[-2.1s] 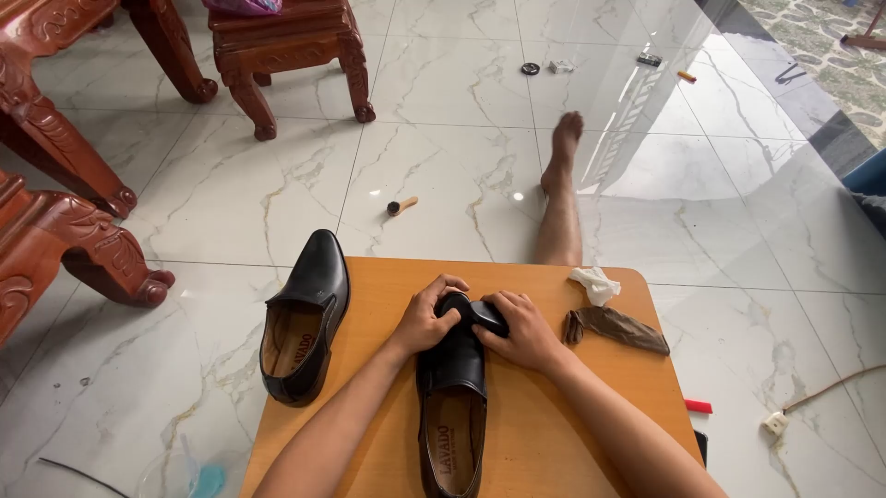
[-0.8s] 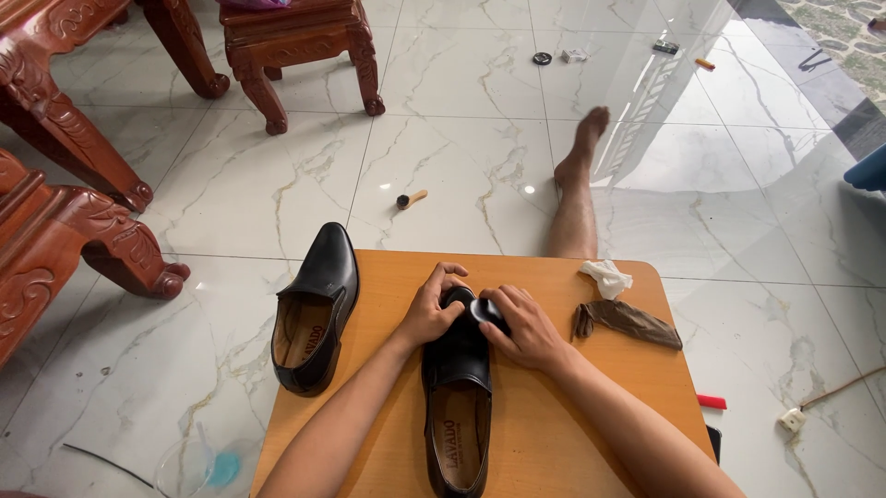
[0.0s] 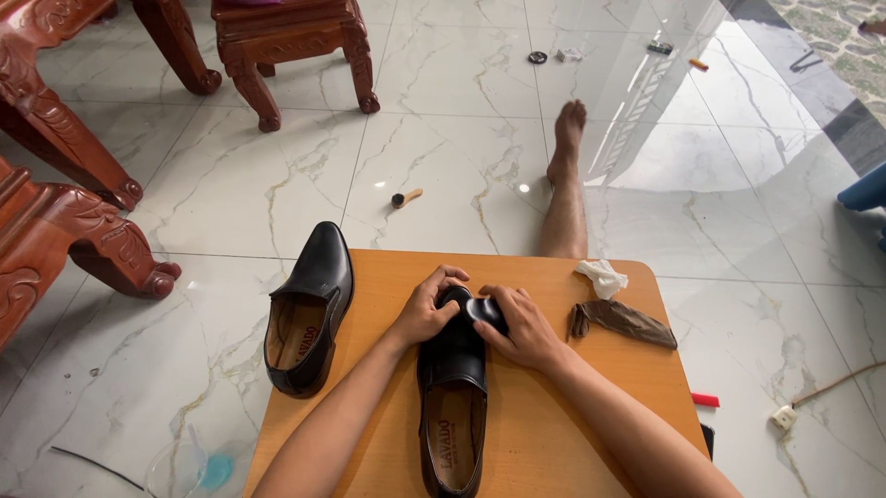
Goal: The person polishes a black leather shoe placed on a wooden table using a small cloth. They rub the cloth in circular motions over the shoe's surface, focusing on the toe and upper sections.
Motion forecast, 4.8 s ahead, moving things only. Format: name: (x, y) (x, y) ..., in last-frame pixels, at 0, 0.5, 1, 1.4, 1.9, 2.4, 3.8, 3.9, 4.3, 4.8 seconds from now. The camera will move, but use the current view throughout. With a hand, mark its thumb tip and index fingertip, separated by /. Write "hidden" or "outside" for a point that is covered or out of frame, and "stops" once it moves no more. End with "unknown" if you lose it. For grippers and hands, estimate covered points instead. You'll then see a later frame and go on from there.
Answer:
black oval shoe-shine sponge: (486, 313) (487, 313) (487, 317) (483, 305) (487, 300) (500, 292) (486, 320) (491, 307) stops
left hand: (455, 307)/(468, 279) (456, 307)/(467, 280) (458, 307)/(467, 282) (456, 304)/(465, 281) (455, 294)/(452, 266) (450, 314)/(468, 259) (456, 300)/(480, 273) stops
right hand: (476, 323)/(480, 292) (478, 323)/(480, 298) (477, 327)/(477, 300) (474, 316)/(483, 289) (474, 313)/(485, 283) (488, 306)/(498, 272) (474, 333)/(476, 299) (479, 317)/(486, 288) (479, 313)/(490, 280) (479, 314)/(489, 281)

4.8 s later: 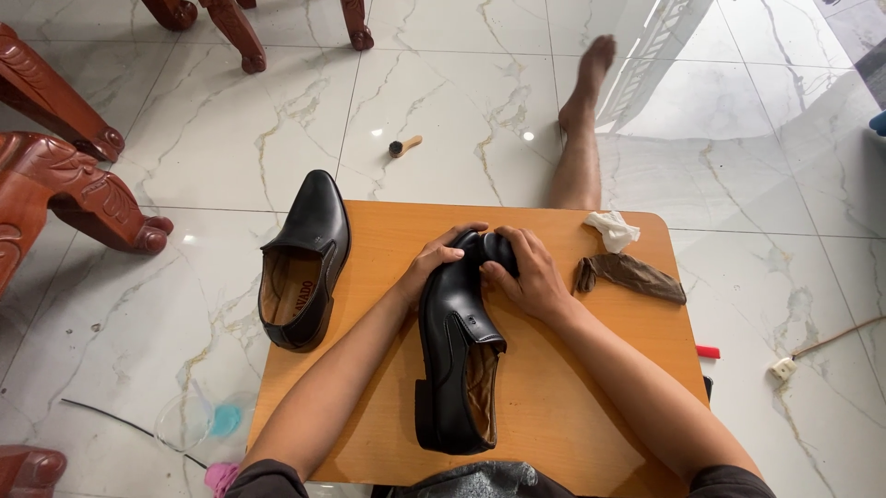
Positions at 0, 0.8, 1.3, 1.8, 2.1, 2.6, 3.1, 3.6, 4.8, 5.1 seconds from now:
black oval shoe-shine sponge: (498, 252) (498, 260) (505, 240) (511, 227) (503, 234) (501, 242) (495, 246) (480, 281) (491, 255) (492, 254)
right hand: (486, 265)/(497, 230) (490, 271)/(498, 239) (502, 255)/(513, 217) (505, 244)/(522, 207) (496, 253)/(509, 217) (493, 259)/(505, 216) (486, 265)/(496, 218) (463, 308)/(468, 250) (474, 281)/(483, 228) (477, 277)/(486, 224)

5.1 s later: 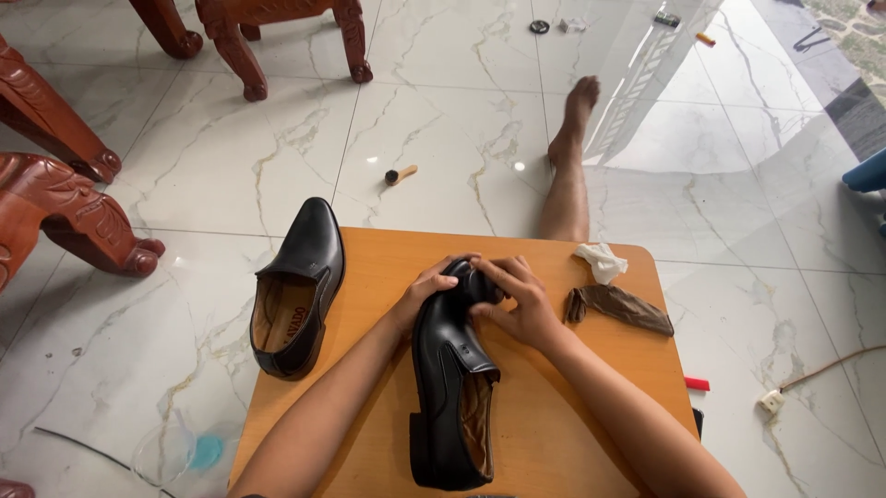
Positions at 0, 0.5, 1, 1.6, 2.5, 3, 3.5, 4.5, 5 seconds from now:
left hand: (457, 279)/(481, 254) (457, 279)/(483, 253) (450, 271)/(476, 250) (453, 272)/(476, 249) (458, 275)/(474, 272) (461, 260)/(478, 266) (465, 262)/(477, 266) (448, 270)/(479, 258) (472, 263)/(477, 279)
right hand: (466, 309)/(475, 256) (460, 315)/(466, 262) (459, 317)/(462, 262) (465, 300)/(467, 253) (469, 302)/(472, 258) (466, 322)/(463, 272) (459, 325)/(470, 272) (481, 306)/(479, 275) (472, 309)/(501, 295)

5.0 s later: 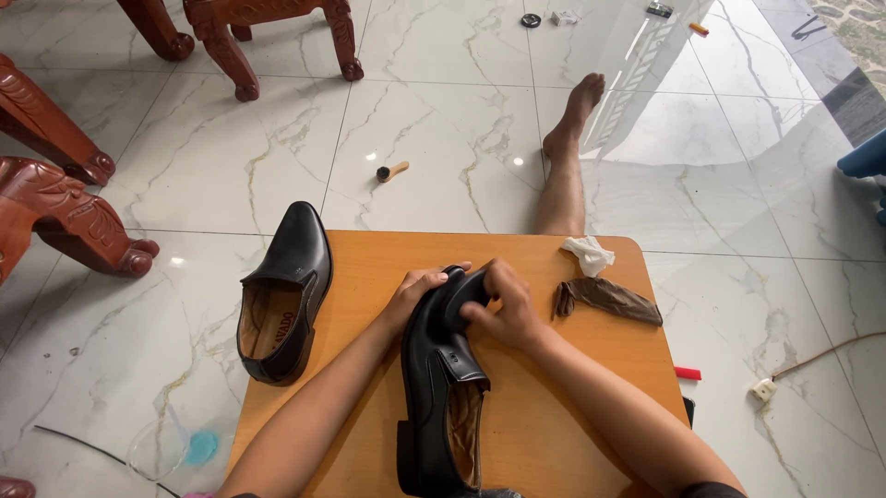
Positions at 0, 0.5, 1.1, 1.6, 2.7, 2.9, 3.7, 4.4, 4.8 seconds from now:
black oval shoe-shine sponge: (467, 297) (458, 312) (479, 273) (457, 309) (472, 284) (460, 307) (460, 308) (481, 275) (467, 294)
left hand: (455, 263)/(461, 280) (452, 265)/(450, 284) (448, 270)/(444, 290) (455, 266)/(450, 284) (455, 264)/(461, 278) (450, 270)/(467, 276) (444, 271)/(466, 267) (452, 271)/(464, 279) (449, 268)/(461, 281)
right hand: (458, 309)/(488, 294) (447, 324)/(478, 308) (480, 276)/(504, 275) (453, 321)/(480, 306) (470, 286)/(492, 286) (454, 316)/(480, 301) (455, 316)/(480, 303) (478, 275)/(501, 275) (460, 299)/(484, 289)

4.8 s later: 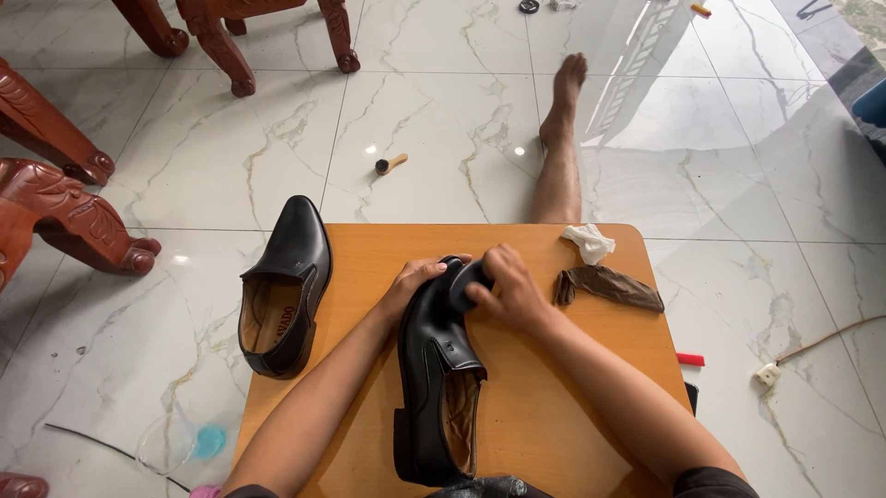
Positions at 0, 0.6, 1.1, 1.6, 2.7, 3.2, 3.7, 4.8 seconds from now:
black oval shoe-shine sponge: (469, 284) (478, 269) (478, 270) (474, 280) (483, 260) (470, 277) (466, 289) (469, 282)
left hand: (451, 257)/(464, 270) (445, 265)/(464, 235) (443, 262)/(461, 234) (444, 263)/(462, 237) (446, 263)/(469, 238) (446, 261)/(471, 247) (444, 263)/(467, 249) (440, 263)/(463, 245)
right hand: (463, 288)/(487, 278) (474, 271)/(500, 265) (473, 274)/(497, 268) (468, 287)/(493, 272) (483, 263)/(506, 259) (471, 279)/(492, 275) (461, 297)/(488, 285) (464, 286)/(490, 279)

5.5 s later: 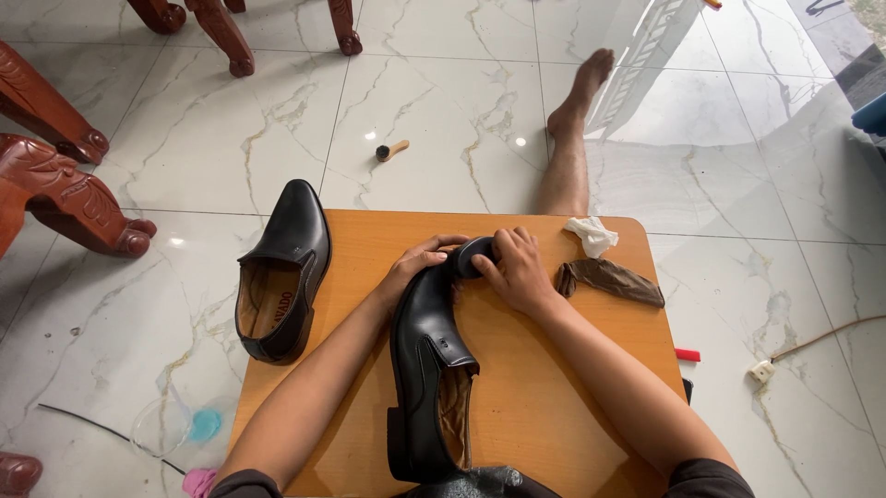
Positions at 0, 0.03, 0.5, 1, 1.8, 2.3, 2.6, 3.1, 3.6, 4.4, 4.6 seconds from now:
black oval shoe-shine sponge: (472, 257) (471, 261) (469, 274) (474, 265) (470, 262) (470, 262) (471, 263) (473, 268) (472, 265) (467, 273) (460, 289)
right hand: (471, 259)/(497, 258) (468, 266)/(494, 263) (462, 290)/(489, 270) (462, 296)/(483, 233) (459, 288)/(473, 232) (458, 294)/(474, 232) (462, 288)/(473, 235) (466, 296)/(468, 235) (468, 289)/(467, 232) (458, 303)/(467, 239) (451, 332)/(455, 247)

